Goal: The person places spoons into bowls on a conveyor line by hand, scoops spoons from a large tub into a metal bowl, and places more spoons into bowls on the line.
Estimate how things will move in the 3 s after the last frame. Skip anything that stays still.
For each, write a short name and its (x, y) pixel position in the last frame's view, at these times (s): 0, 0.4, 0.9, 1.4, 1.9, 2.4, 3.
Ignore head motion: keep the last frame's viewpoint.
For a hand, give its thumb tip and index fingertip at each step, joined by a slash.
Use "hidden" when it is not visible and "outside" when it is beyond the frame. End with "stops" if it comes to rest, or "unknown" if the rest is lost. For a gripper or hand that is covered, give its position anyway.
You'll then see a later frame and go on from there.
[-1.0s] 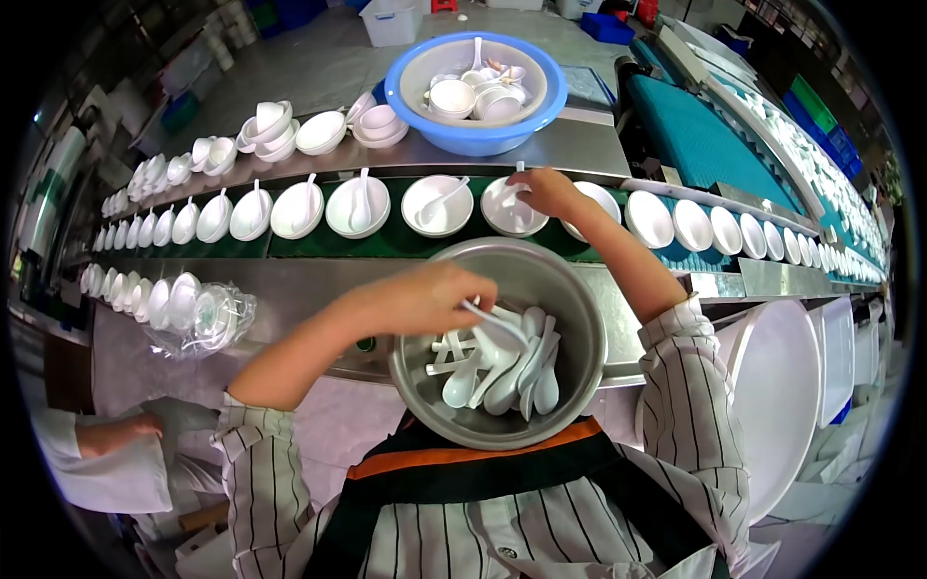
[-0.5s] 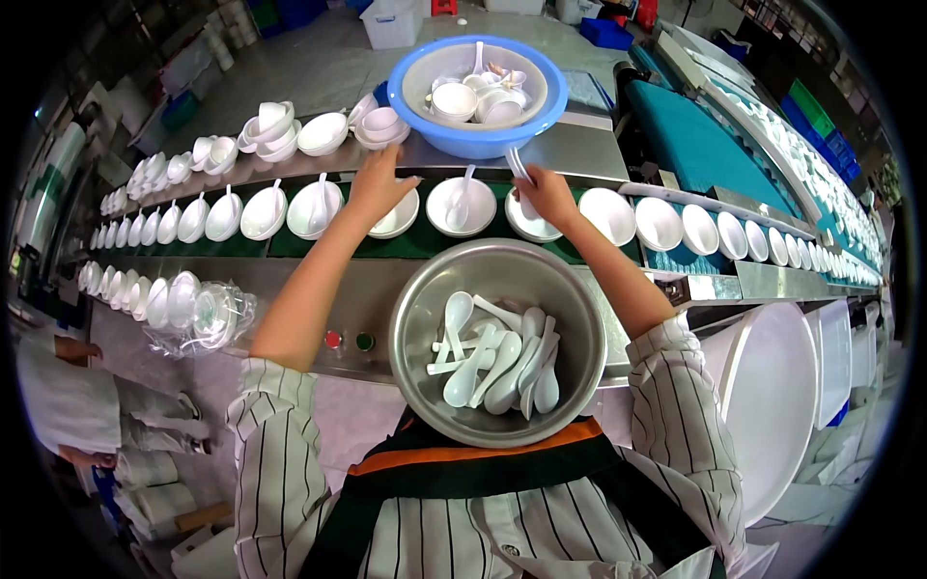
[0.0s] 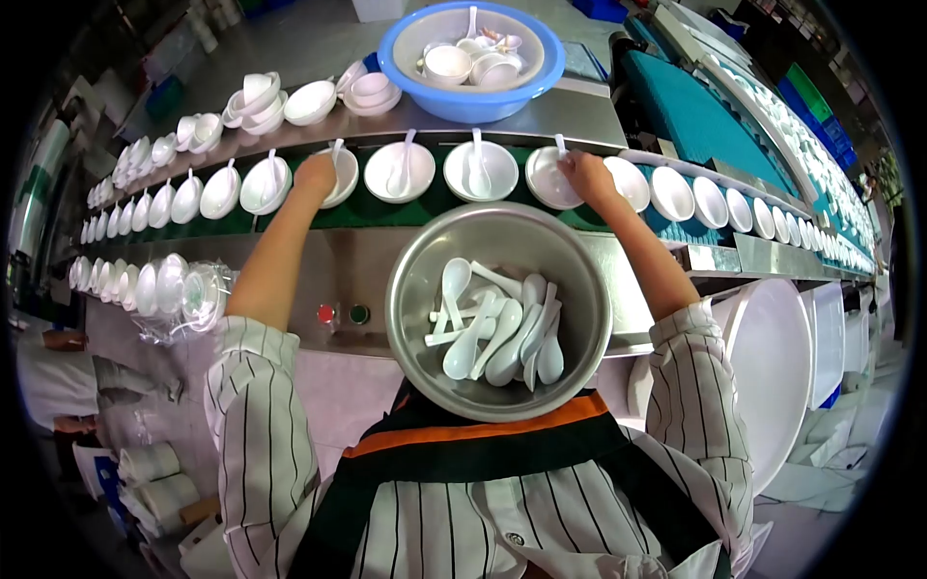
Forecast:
white ceramic spoon: (563, 159) (425, 169) stops
white ceramic spoon: (335, 156) (238, 182) stops
white ceramic spoon: hidden hidden (490, 316) (590, 198) (498, 164) stops
white ceramic spoon: hidden hidden (489, 313) (599, 187) (586, 142) (570, 165) (570, 165)
white ceramic spoon: hidden hidden (444, 335) (512, 309) (513, 148) (432, 168) (463, 168)
white ceramic spoon: hidden hidden hidden (502, 317) (475, 173) (401, 168) (590, 179)
white ceramic spoon: hidden hidden hidden hidden (573, 286) (573, 286) (661, 192)
left hand: (327, 166)/(325, 169) (453, 282)/(464, 260) (452, 308)/(458, 305) (502, 322)/(503, 315) (474, 145)/(465, 146) (419, 134)/(411, 135) (593, 155)/(584, 149)
right hand: (558, 159)/(568, 157) (511, 343)/(470, 298) (529, 315)/(504, 294) (580, 190)/(575, 183) (576, 147)/(581, 160) (598, 299)/(587, 277) (669, 187)/(672, 173)

